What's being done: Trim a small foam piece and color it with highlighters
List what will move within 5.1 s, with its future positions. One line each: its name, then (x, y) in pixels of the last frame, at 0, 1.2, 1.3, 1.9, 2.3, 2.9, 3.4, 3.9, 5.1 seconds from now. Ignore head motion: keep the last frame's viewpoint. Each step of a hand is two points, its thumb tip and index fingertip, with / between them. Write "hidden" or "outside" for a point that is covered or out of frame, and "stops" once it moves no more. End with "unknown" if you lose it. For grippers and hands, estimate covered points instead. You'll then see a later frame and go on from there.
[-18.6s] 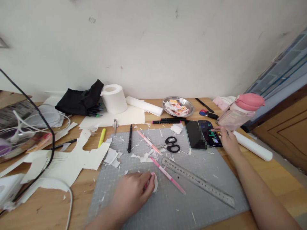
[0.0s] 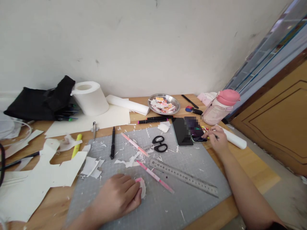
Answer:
right hand: (209, 133)/(203, 139) (208, 133)/(203, 138) (207, 131)/(201, 135) (202, 128)/(194, 130) (207, 127)/(198, 131) (202, 128)/(194, 132) (202, 129)/(195, 133) (202, 129)/(195, 133) (203, 131)/(198, 136)

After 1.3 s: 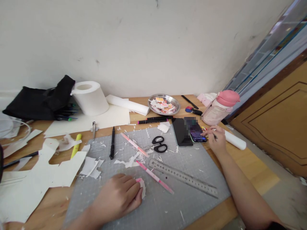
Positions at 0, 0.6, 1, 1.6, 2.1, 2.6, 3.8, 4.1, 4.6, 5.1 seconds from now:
right hand: (207, 131)/(201, 136) (202, 128)/(194, 131) (207, 127)/(198, 131) (202, 129)/(194, 132) (202, 129)/(195, 133) (202, 130)/(195, 133) (203, 131)/(198, 136) (203, 131)/(197, 135) (202, 129)/(194, 131) (205, 128)/(197, 132)

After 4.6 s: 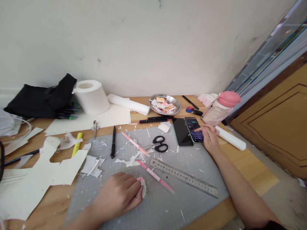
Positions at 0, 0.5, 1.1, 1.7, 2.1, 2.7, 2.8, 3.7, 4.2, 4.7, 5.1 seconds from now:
left hand: (142, 184)/(138, 193) (143, 183)/(140, 193) (143, 183)/(139, 192) (142, 184)/(139, 192) (140, 184)/(141, 190) (140, 184)/(143, 187) (140, 183)/(140, 189) (141, 182)/(138, 191) stops
right hand: (203, 129)/(194, 132) (206, 129)/(197, 132) (213, 135)/(206, 140) (213, 132)/(206, 137) (206, 127)/(199, 126) (199, 131)/(193, 132) (200, 130)/(194, 133) (212, 126)/(203, 131) (208, 126)/(199, 130) (209, 125)/(201, 129) (210, 125)/(201, 128)

